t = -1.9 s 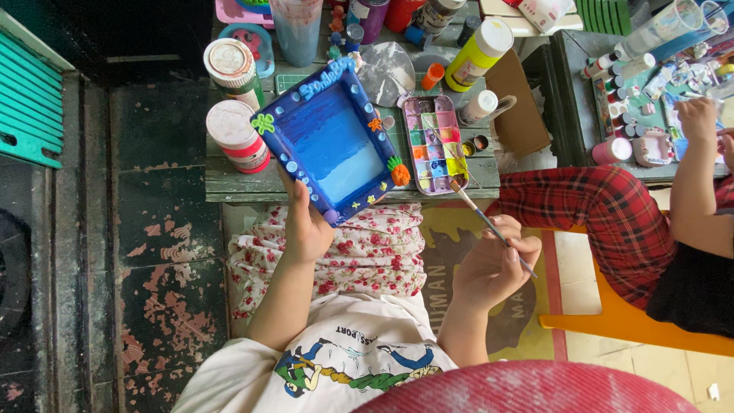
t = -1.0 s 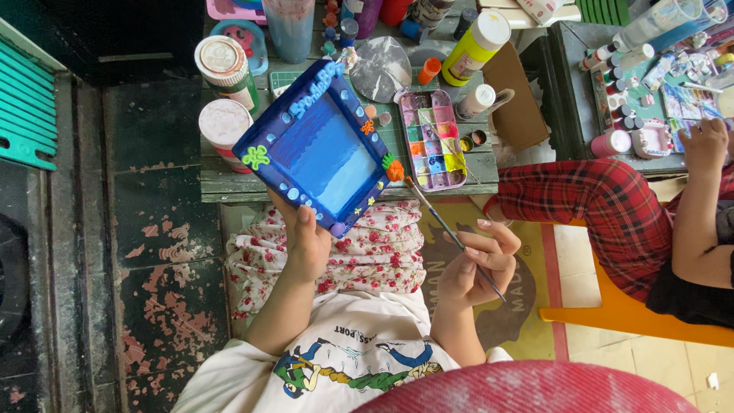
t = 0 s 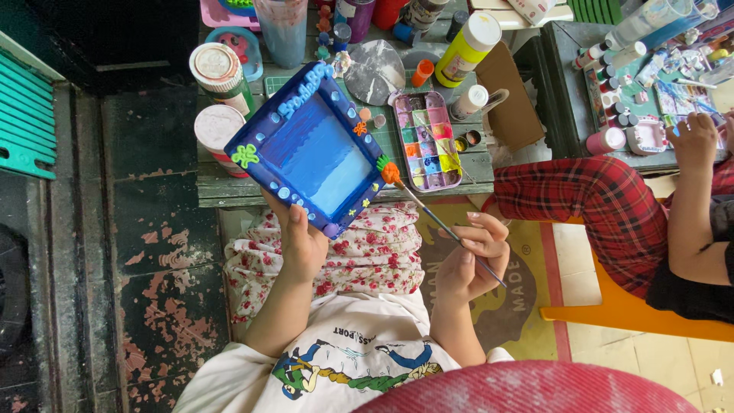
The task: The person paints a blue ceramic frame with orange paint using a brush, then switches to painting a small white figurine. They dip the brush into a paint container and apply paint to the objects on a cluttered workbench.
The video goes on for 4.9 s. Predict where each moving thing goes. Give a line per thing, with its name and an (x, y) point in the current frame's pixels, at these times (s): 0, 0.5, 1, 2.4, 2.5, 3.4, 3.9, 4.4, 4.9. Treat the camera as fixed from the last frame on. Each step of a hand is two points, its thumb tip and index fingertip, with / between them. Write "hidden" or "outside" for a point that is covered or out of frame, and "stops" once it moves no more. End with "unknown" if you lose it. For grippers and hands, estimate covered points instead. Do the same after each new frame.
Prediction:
thin paintbrush: (452, 234) (453, 234) (434, 237) (435, 228) (456, 214) (459, 244) (463, 247) (452, 273) (445, 261)
left hand: (292, 208)/(266, 164) (292, 207)/(265, 163) (305, 214)/(270, 171) (300, 201)/(269, 164) (291, 190)/(266, 152) (274, 175)/(301, 144) (277, 174)/(291, 140) (272, 188)/(282, 151) (284, 178)/(282, 141)
right hand: (469, 251)/(472, 245) (470, 253)/(473, 246) (440, 250)/(448, 250) (445, 246)/(452, 247) (473, 245)/(477, 241) (481, 259)/(483, 252) (481, 261)/(484, 254) (471, 296)/(475, 282) (467, 278)/(470, 270)

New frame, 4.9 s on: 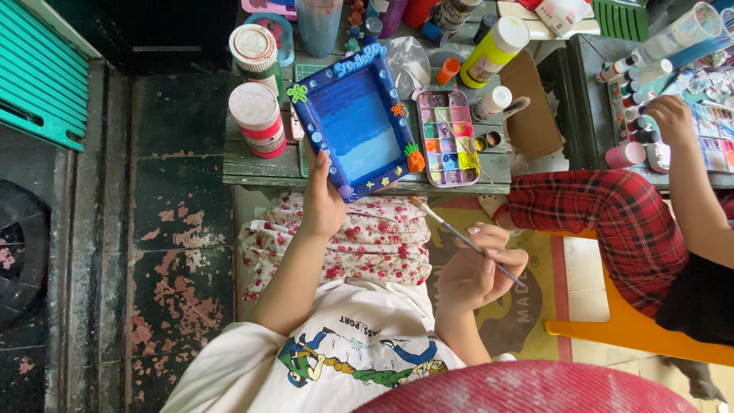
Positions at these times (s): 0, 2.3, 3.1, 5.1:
blue decorated ceramic frame: (354, 122) (377, 138) (379, 137) (386, 144)
left hand: (321, 154)/(320, 122) (349, 136)/(356, 120) (350, 135)/(359, 119) (358, 143)/(361, 128)

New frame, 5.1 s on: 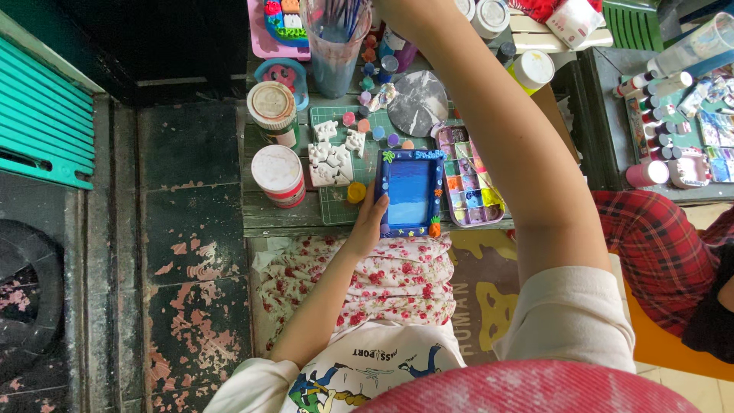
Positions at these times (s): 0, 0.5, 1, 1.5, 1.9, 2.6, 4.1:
blue decorated ceramic frame: (411, 193) (411, 192) (411, 199) (419, 213) (430, 215) (448, 213) (417, 203)
left hand: (384, 197)/(383, 174) (384, 196)/(385, 174) (389, 206)/(386, 180) (385, 213)/(400, 195) (407, 222)/(416, 197) (428, 233)/(416, 193) (419, 253)/(404, 227)

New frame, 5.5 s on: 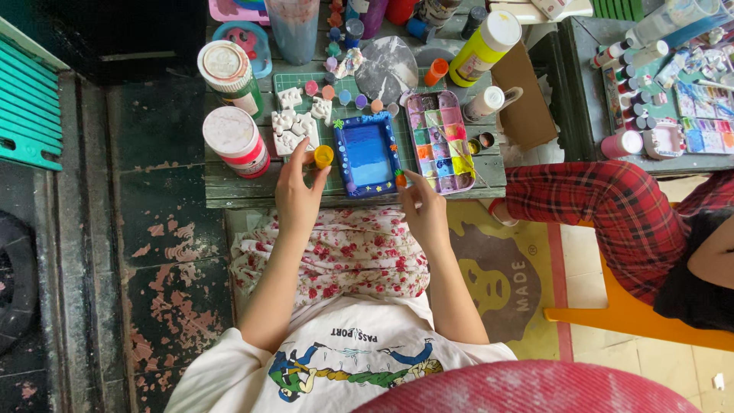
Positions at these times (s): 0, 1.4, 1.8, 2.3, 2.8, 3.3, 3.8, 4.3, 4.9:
small yellow paint pot: (323, 156) (402, 120) (392, 108) stops
small white plaster figurine: (282, 119) (282, 119) (282, 119) (282, 119) (282, 119) (272, 104) (256, 97) stops
left hand: (328, 169)/(306, 139) (302, 184)/(293, 164) (298, 178)/(287, 155) (309, 171)/(283, 140) (312, 173)/(286, 140) (311, 168)/(287, 136) (312, 175)/(277, 141) (310, 176)/(277, 143) (301, 169)/(271, 136)
right hand: (401, 191)/(406, 169) (403, 133)/(411, 112) (399, 111)/(408, 73) (285, 103)/(264, 79) (275, 118)/(266, 102) (276, 109)/(261, 94) (298, 130)/(287, 99) (308, 137)/(290, 99) (310, 132)/(293, 92)

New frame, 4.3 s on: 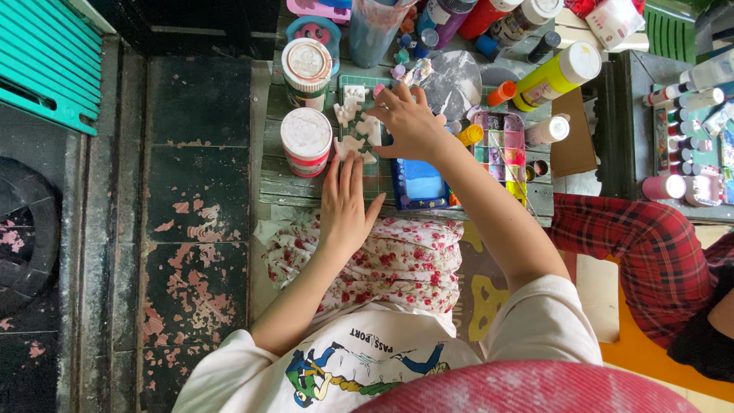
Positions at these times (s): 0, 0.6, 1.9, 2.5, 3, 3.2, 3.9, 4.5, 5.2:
left hand: (382, 195)/(357, 158) (376, 187)/(354, 152) (364, 155)/(353, 127) (364, 156)/(355, 130) (365, 156)/(355, 128) (366, 156)/(355, 129) (368, 156)/(357, 132) (367, 155)/(356, 131) (375, 160)/(375, 135)
right hand: (381, 152)/(369, 113) (384, 148)/(375, 106) (383, 148)/(365, 103) (395, 141)/(377, 100) (388, 125)/(381, 92) (387, 127)/(381, 95) (418, 89)/(414, 69) (420, 86)/(420, 63) (392, 118)/(394, 97)

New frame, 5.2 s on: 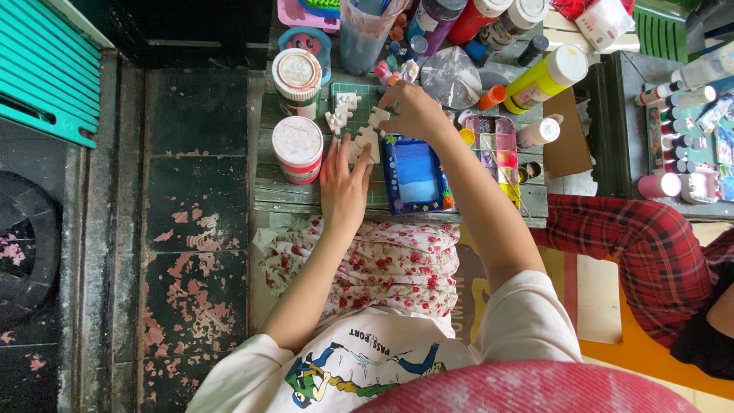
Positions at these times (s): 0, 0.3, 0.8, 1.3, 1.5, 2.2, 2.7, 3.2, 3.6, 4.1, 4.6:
small white plaster figurine: (378, 118) (381, 112) (412, 154) (458, 192) (452, 181) (384, 104) hidden hidden hidden (384, 113) (384, 113)
small white plaster figurine: (346, 102) (346, 102) (346, 102) (346, 102) (346, 102) (346, 102) (346, 102) (346, 102) (357, 104) (400, 165) (440, 205)
left hand: (368, 169)/(367, 144) (372, 169)/(363, 142) (405, 181)/(393, 139) (450, 204)/(452, 175) (442, 195)/(439, 168) (366, 178)/(348, 151) (362, 180)/(344, 151) (363, 180)/(342, 152) (370, 178)/(342, 147) (388, 182)/(402, 164) (447, 224)/(457, 213)
right hand: (384, 128)/(385, 107) (382, 125)/(385, 102) (419, 166)/(417, 137) (466, 216)/(470, 173) (461, 203)/(466, 165) (390, 123)/(392, 93) (348, 135)/(344, 103) (363, 113)/(347, 89) (360, 113)/(364, 93) (417, 181)/(422, 159) (469, 235)/(486, 211)

